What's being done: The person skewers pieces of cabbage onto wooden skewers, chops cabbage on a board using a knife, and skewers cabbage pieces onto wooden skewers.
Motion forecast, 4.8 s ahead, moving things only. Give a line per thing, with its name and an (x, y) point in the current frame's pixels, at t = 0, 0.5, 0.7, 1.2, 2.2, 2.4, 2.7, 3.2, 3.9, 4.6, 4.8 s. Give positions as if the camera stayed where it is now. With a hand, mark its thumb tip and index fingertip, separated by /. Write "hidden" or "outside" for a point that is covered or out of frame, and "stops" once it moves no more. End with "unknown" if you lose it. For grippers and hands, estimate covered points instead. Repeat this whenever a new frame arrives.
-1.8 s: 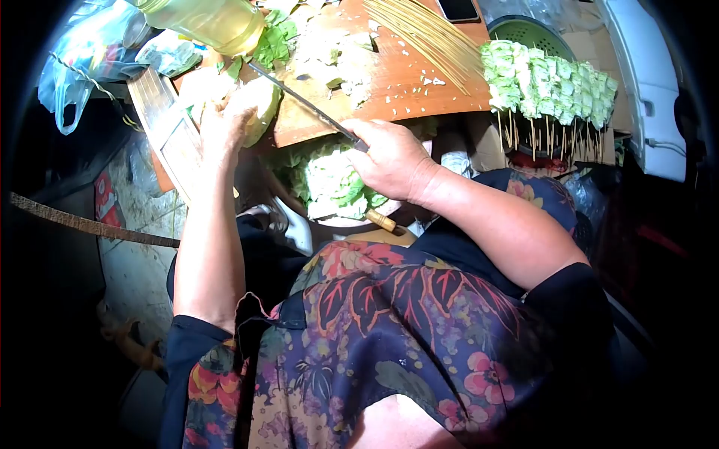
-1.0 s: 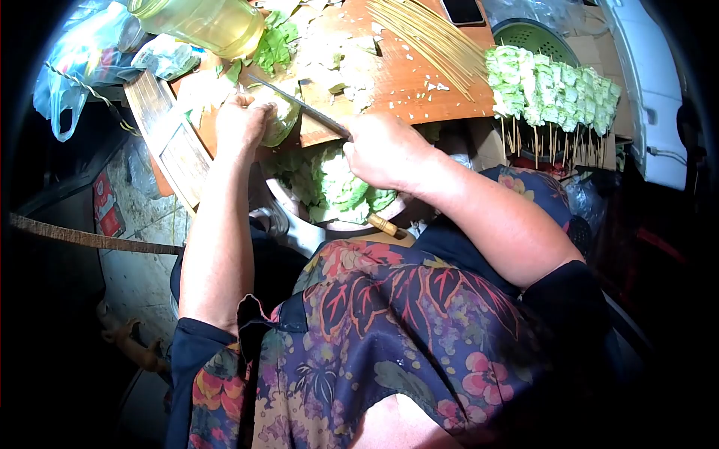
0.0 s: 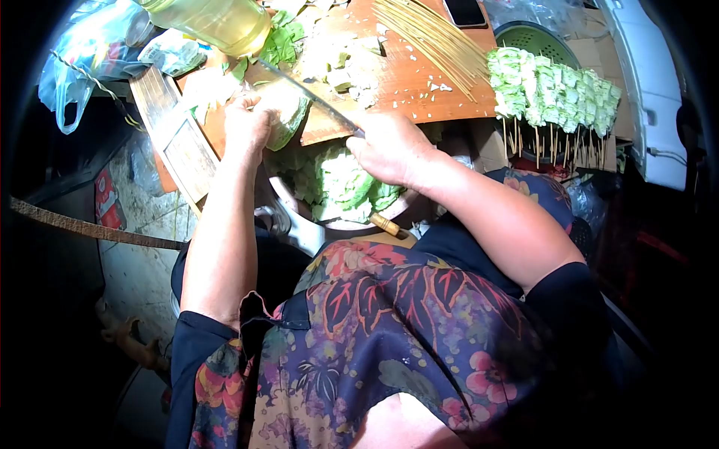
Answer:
cleaver with wooden handle: (312, 98) (297, 112) (298, 110) (285, 111) (310, 115) (304, 112) (296, 109) (319, 89) (312, 100) (280, 133) (278, 130)
pale cabbage wedge: (285, 112) (286, 114) (287, 115) (245, 122) (228, 130) (228, 130) (228, 130) (228, 130) (239, 122) (269, 125) (271, 126)
left hand: (272, 111)/(255, 100) (272, 108)/(265, 101) (274, 108)/(268, 103) (242, 111)/(221, 101) (281, 97)/(285, 106) (280, 98)/(285, 105) (283, 103)/(283, 104) (284, 81)/(283, 82) (228, 125)/(222, 116) (262, 120)/(251, 120) (262, 122)/(252, 120)
right hand: (357, 139)/(360, 137) (352, 157)/(342, 139) (351, 148)/(348, 141) (335, 144)/(333, 139) (364, 158)/(358, 144) (361, 152)/(359, 143) (347, 148)/(353, 146) (354, 136)/(355, 133) (348, 152)/(350, 143) (341, 178)/(337, 164) (335, 175)/(334, 166)

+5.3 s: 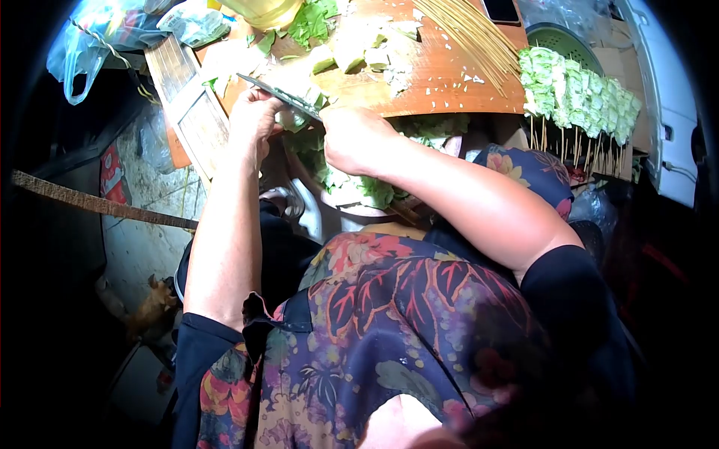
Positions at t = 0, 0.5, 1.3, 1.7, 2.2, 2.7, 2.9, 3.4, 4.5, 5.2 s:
cleaver with wooden handle: (283, 97) (303, 102) (288, 94) (304, 105) (344, 71) (353, 100) (351, 103) (341, 97) (336, 104) (320, 96)
pale cabbage wedge: (291, 104) (267, 103) (284, 94) (282, 93) (280, 95) (240, 100) stops
leafy cabbage slice: hidden (318, 102) (318, 102) (318, 102) (318, 102) (337, 111) (332, 115) (325, 111) (316, 123) (315, 124)
left hand: (285, 97)/(273, 96) (252, 79)/(234, 87) (297, 121)/(280, 104) (282, 112)/(271, 92) (286, 81)/(280, 57) (312, 86)/(305, 93) (317, 91)/(311, 98) (316, 92)/(309, 96) (307, 91)/(302, 95) (306, 95)/(301, 94)
right hand: (338, 142)/(339, 141) (359, 147)/(354, 141) (334, 133)/(335, 127) (352, 144)/(351, 135) (392, 132)/(389, 126) (402, 156)/(398, 144) (401, 158)/(397, 147) (395, 152)/(391, 142) (390, 156)/(384, 149) (369, 140)/(375, 139)

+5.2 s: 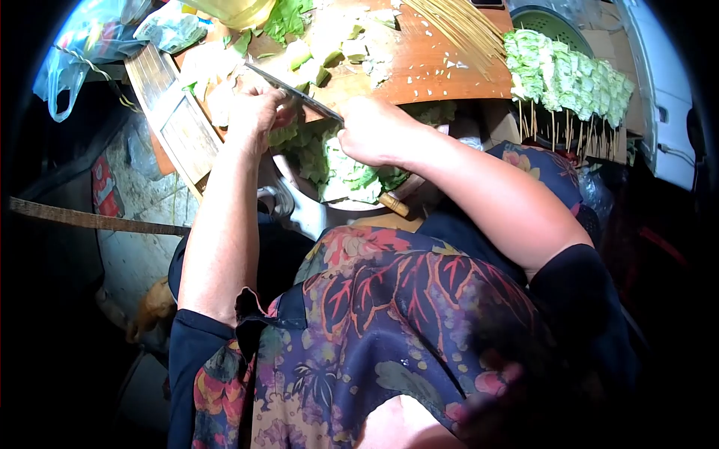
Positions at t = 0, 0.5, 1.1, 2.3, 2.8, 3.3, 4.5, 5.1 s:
cleaver with wooden handle: (295, 93) (297, 91) (298, 84) (292, 93) (293, 103) (293, 101) (308, 51) (347, 37)
leafy cabbage slice: (284, 123) (279, 125) (272, 107) (275, 112) (280, 111) (281, 124) (307, 114) (337, 111)
left hand: (284, 93)/(279, 93) (280, 95)/(281, 94) (264, 81)/(265, 69) (270, 120)/(255, 115) (271, 110)/(260, 101) (276, 132)/(268, 129) (285, 111)/(286, 100) (314, 105)/(318, 88)
right hand: (347, 135)/(354, 133) (352, 133)/(347, 127) (348, 131)/(348, 123) (340, 145)/(333, 127) (342, 148)/(339, 134) (346, 148)/(345, 134) (338, 130)/(347, 115) (355, 117)/(369, 100)

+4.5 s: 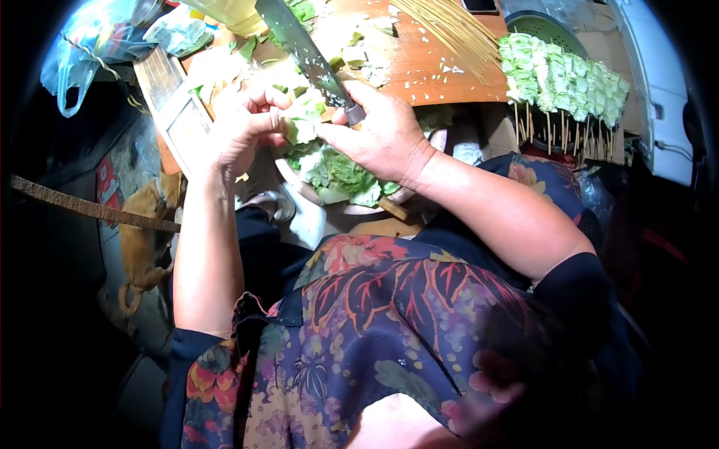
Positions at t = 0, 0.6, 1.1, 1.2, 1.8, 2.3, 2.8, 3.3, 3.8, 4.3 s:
cleaver with wooden handle: (306, 54) (342, 41) (347, 47) (339, 54) (344, 57) (343, 44) (354, 32) (381, 38) (400, 97) (420, 173)
pale cabbage wedge: (226, 106) (226, 106) (226, 106) (226, 106) (226, 106) (225, 108) (224, 110) (323, 140) (402, 211) (429, 255)
leafy cabbage slice: (304, 114) (333, 112) (331, 115) (334, 124) (340, 127) (338, 117) (351, 109) (375, 116) hidden hidden
left hand: (284, 112)/(286, 102) (311, 105)/(315, 91) (298, 102)/(300, 93) (310, 110)/(313, 103) (340, 139)/(343, 123) (272, 107)/(283, 91) (225, 107)/(220, 108) (310, 153)/(327, 106) (398, 225)/(393, 175) (406, 259)/(407, 219)
right hand: (333, 129)/(342, 116) (350, 116)/(363, 100) (355, 120)/(363, 107) (353, 127)/(359, 112) (352, 129)/(364, 116) (348, 118)/(357, 100) (363, 111)/(375, 94) (386, 112)/(399, 102) (414, 172)/(413, 151) (428, 219)/(425, 197)

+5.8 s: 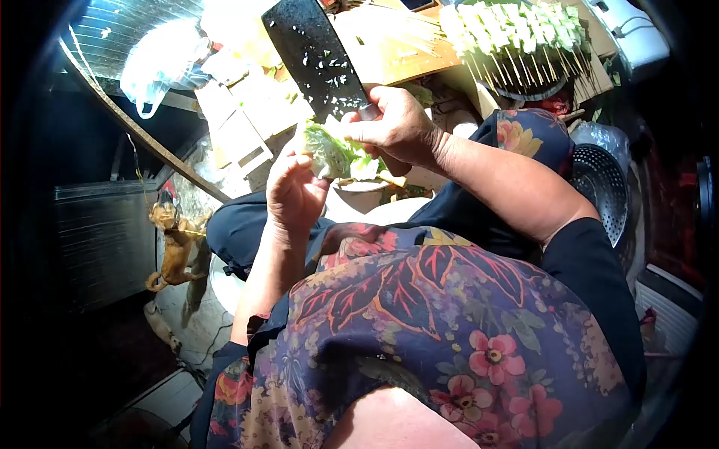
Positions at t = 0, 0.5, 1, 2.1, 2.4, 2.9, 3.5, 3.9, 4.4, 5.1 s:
cleaver with wooden handle: (317, 62) (311, 65) (312, 72) (303, 76) (302, 86) (344, 66) (354, 57) (367, 65) (369, 77) (360, 75)
pale cabbage wedge: (328, 149) (334, 150) (330, 148) (286, 151) (287, 153) (294, 114) (329, 70) (338, 60) (345, 68) (347, 69)
left hand: (296, 162)/(315, 130) (305, 161)/(319, 137) (308, 162)/(315, 138) (312, 147)/(314, 137) (309, 147)/(322, 131) (309, 125)/(306, 120) (344, 92)/(342, 80) (351, 81)/(342, 52) (352, 79)/(344, 77) (349, 78)/(341, 76)
right hand: (346, 130)/(349, 122) (347, 130)/(339, 110) (346, 133)/(341, 117) (330, 145)/(335, 129) (329, 152)/(331, 133) (359, 115)/(367, 113) (367, 100)/(374, 102) (385, 105)/(391, 100) (394, 110)/(394, 101) (394, 111)/(395, 104)

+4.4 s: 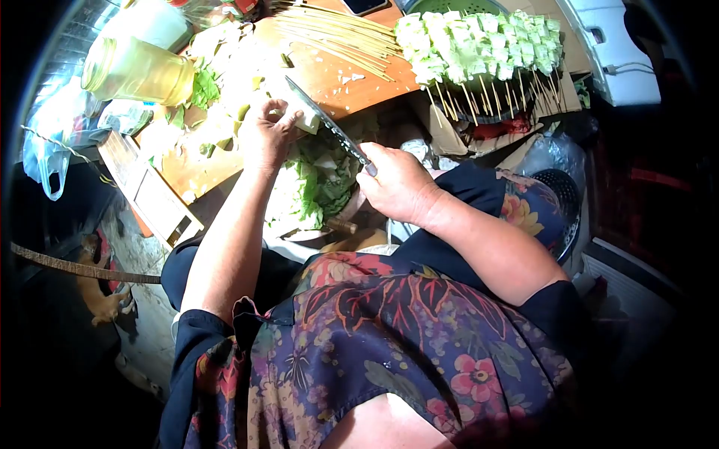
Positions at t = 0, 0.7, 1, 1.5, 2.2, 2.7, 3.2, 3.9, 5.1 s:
cleaver with wooden handle: (329, 123) (318, 122) (311, 119) (309, 116) (318, 122) (323, 122) (311, 120) (305, 125) (303, 140)
pale cabbage wedge: (300, 116) (300, 119) (300, 120) (300, 117) (291, 119) (293, 121) (294, 118) (287, 126) (282, 129)
left hand: (299, 114)/(287, 109) (295, 113)/(284, 110) (295, 113)/(285, 110) (293, 117)/(281, 106) (289, 114)/(287, 119) (283, 114)/(284, 117) (287, 118)/(288, 121) (275, 126)/(272, 131) (282, 130)/(275, 131)
right hand: (365, 172)/(362, 155) (366, 175)/(364, 159) (363, 166)/(362, 160) (346, 159)/(349, 157) (356, 177)/(357, 160) (366, 168)/(362, 161) (359, 166)/(358, 166) (348, 176)/(346, 169) (344, 182)/(346, 178)

